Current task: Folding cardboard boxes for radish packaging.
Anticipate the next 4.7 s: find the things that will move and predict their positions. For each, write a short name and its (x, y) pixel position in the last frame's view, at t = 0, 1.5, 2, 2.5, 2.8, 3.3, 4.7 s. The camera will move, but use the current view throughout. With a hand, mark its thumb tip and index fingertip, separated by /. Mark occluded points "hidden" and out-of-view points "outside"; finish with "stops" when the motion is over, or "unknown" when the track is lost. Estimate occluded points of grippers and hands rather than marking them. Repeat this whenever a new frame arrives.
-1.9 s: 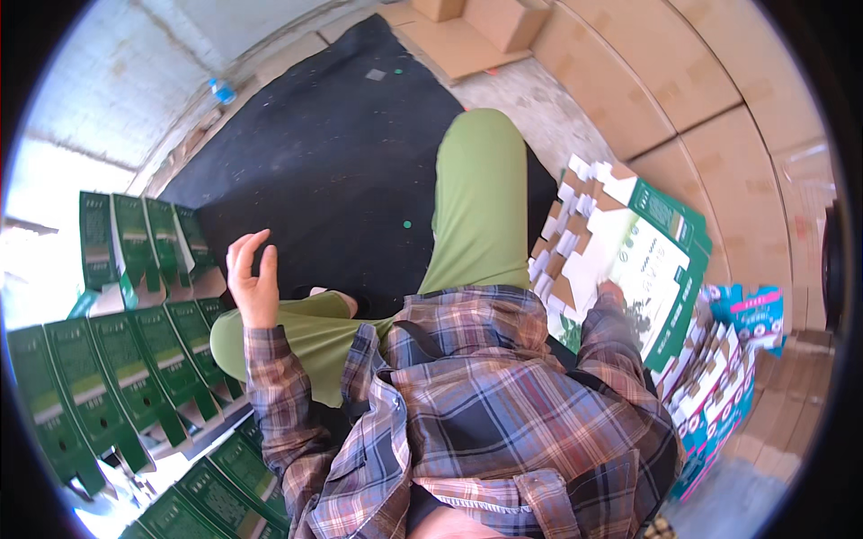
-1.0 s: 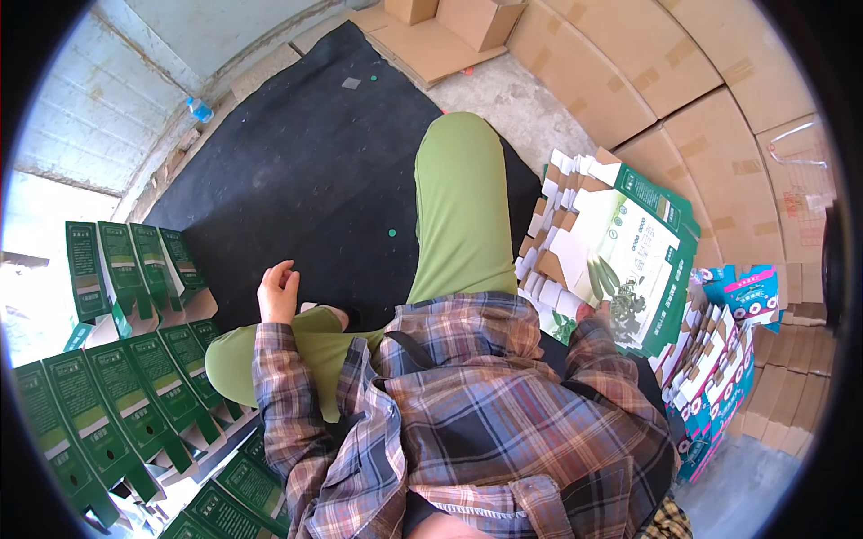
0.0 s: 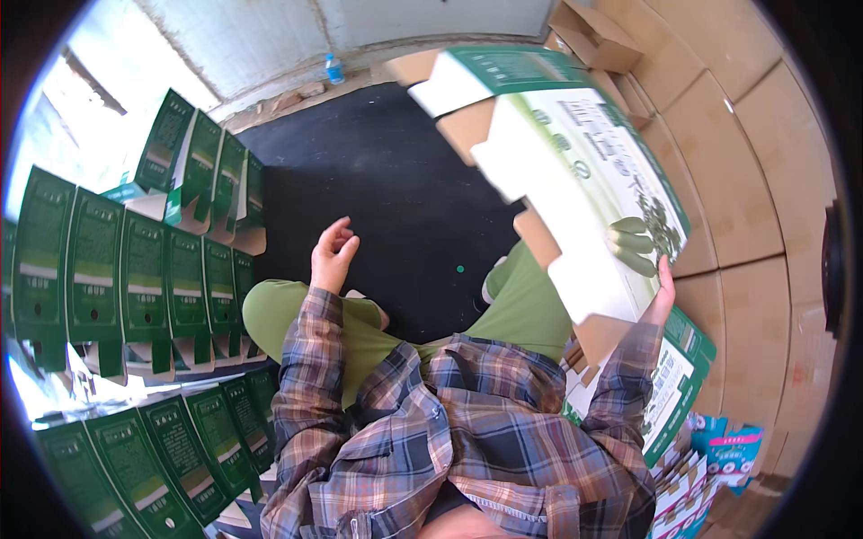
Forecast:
green and white radish box: (573, 182) (411, 216) (405, 218) (404, 216) (402, 216) (402, 220) (413, 254)
left hand: (354, 235)/(347, 216) (300, 234)/(301, 220) (311, 235)/(307, 225) (333, 241)/(296, 213) (335, 241)/(298, 209) (337, 240)/(342, 232) (324, 228)/(322, 230)
right hand: (663, 254)/(641, 240) (519, 187)/(548, 156) (506, 172)/(501, 148) (508, 167)/(511, 133) (480, 181)/(463, 155) (466, 181)/(470, 166) (499, 186)/(486, 205)

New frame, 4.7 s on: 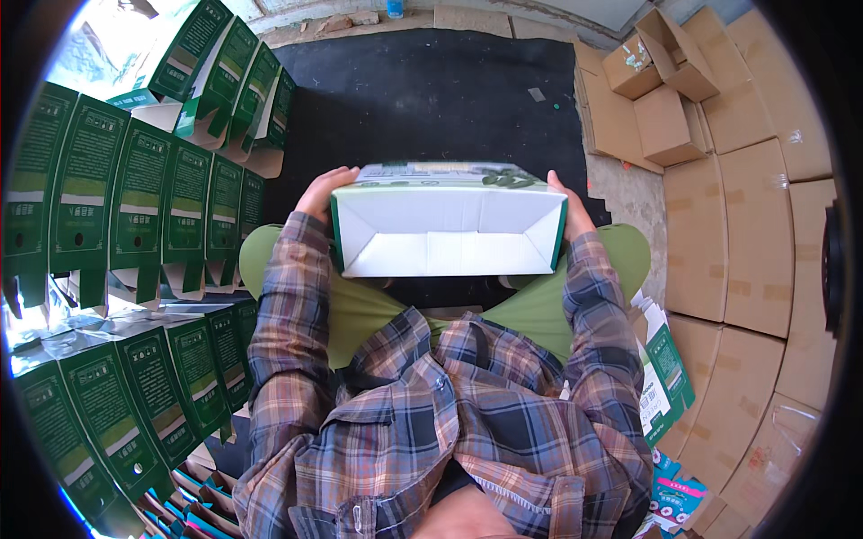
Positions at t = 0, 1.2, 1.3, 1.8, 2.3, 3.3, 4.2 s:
green and white radish box: (449, 216) (459, 174) (454, 173) (464, 172) (457, 175) (450, 169) (452, 165)
left hand: (359, 165)/(354, 167) (384, 167)/(362, 152) (384, 168)/(361, 151) (393, 177)/(371, 153) (392, 195)/(370, 152) (374, 165)/(374, 140) (392, 199)/(400, 157)
right hand: (556, 172)/(536, 186) (561, 166)/(558, 154) (529, 169)/(524, 152) (434, 165)/(434, 147) (543, 182)/(550, 164) (519, 189)/(527, 151) (518, 200)/(511, 160)

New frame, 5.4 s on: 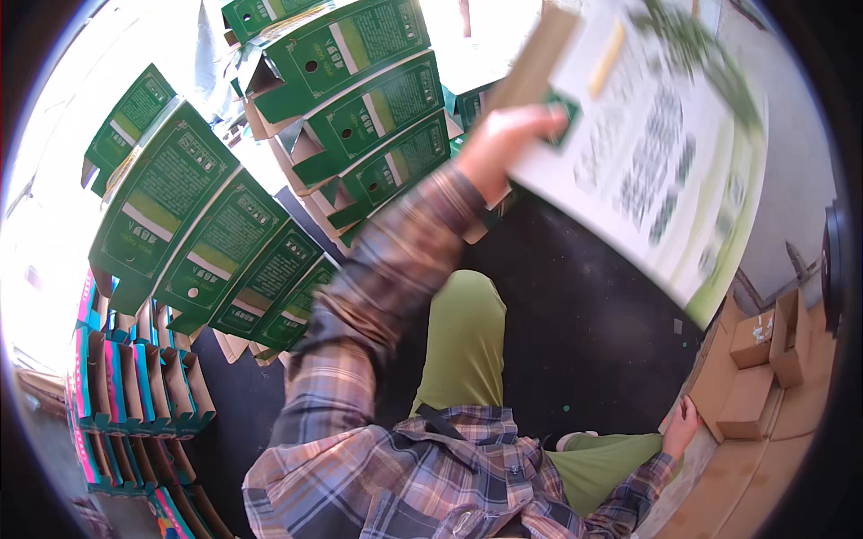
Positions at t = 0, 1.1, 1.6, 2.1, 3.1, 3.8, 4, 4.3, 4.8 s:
green and white radish box: (641, 155) outside outside hidden hidden hidden hidden hidden hidden
green and white radish box: outside outside outside outside outside (686, 381) (666, 343) (643, 339) (641, 330)
left hand: (559, 116)/(564, 122) outside unknown
right hand: (681, 406)/(687, 394) (675, 387)/(679, 379) (696, 416)/(700, 409) outside outside (694, 466)/(691, 452) (688, 417)/(679, 407) (684, 387)/(670, 386) (660, 358)/(691, 371)

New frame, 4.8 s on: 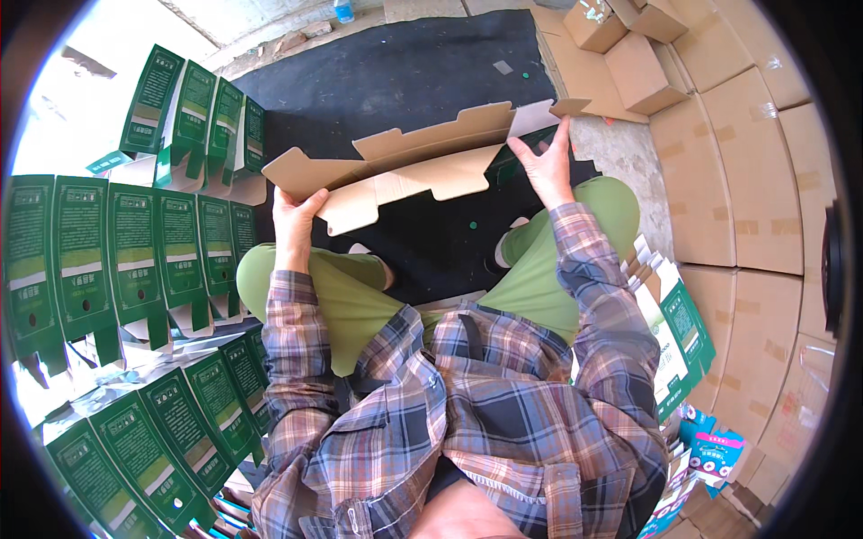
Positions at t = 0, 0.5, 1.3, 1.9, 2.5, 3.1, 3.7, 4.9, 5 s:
green and white radish box: (425, 164) (418, 173) (397, 173) (401, 178) (393, 188) (389, 180) (391, 177) (421, 196) (421, 193)
left hand: (324, 186)/(305, 167) (320, 195)/(311, 184) (281, 194)/(286, 187) (292, 184)/(279, 141) (345, 212)/(338, 190) (340, 234)/(318, 176) (358, 199)/(352, 172) (306, 171)/(335, 175) (295, 171)/(324, 168)
right hand: (512, 134)/(568, 112) (524, 143)/(561, 105) (531, 157)/(532, 109) (535, 165)/(539, 123) (500, 183)/(504, 138) (500, 164)/(495, 144) (477, 185)/(476, 142) (526, 142)/(514, 157) (535, 134)/(519, 145)

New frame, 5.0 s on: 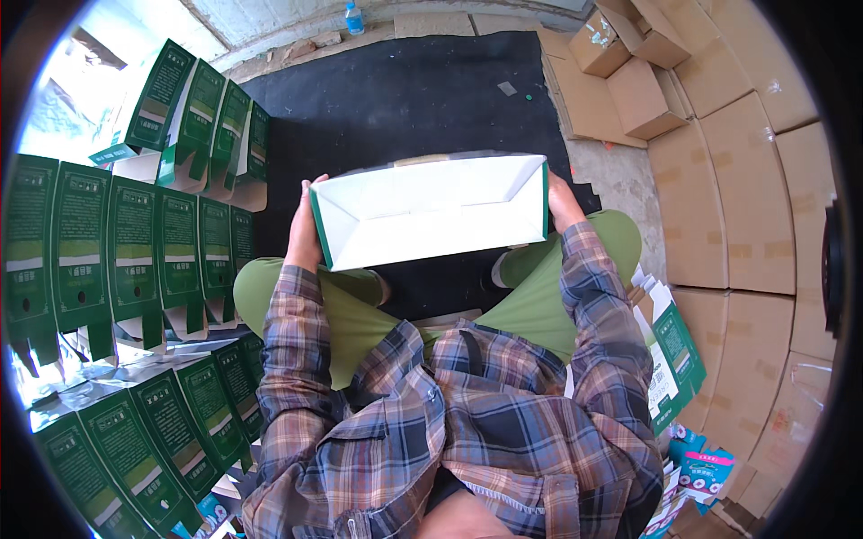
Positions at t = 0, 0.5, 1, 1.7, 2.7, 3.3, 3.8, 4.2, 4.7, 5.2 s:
green and white radish box: (431, 209) (431, 169) (429, 181) (426, 183) (433, 183) (434, 186) (427, 187) (428, 189) stops
left hand: (304, 179)/(332, 178) (314, 186)/(330, 186) (326, 191)/(330, 189) (362, 198)/(363, 188) (334, 194)/(340, 148) (378, 210)/(356, 169) (361, 201)/(366, 180) (379, 233)/(380, 189) (380, 238)/(376, 189) (400, 255)/(387, 212)
right hand: (541, 156)/(524, 167) (531, 164)/(523, 168) (536, 172)/(527, 178) (531, 185)/(531, 182) (510, 182)/(518, 163) (510, 167)/(514, 162) (497, 217)/(495, 176) (497, 218)/(486, 179) (497, 231)/(487, 179) (514, 205)/(510, 160)

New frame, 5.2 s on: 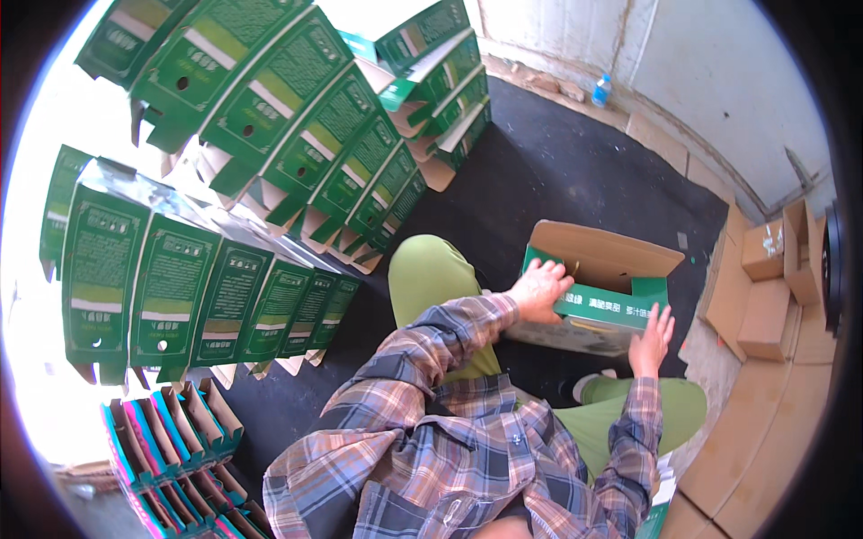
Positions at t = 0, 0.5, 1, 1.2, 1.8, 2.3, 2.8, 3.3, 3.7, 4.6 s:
green and white radish box: (597, 287) (603, 278) (605, 133) (405, 123) (25, 283) (47, 257) (43, 281) (36, 295) (36, 295) hidden
left hand: (555, 315)/(568, 279) (564, 304)/(556, 261) (420, 340)/(404, 205) (80, 383)/(80, 307) unknown
right hand: (639, 334)/(658, 301) (670, 315)/(693, 308) (679, 321)/(682, 309) (674, 324)/(675, 313) (674, 335)/(676, 327) (661, 328)/(663, 322) (654, 325)/(654, 319) (646, 317)/(648, 310) (638, 308)/(642, 301) (607, 297)/(613, 293)

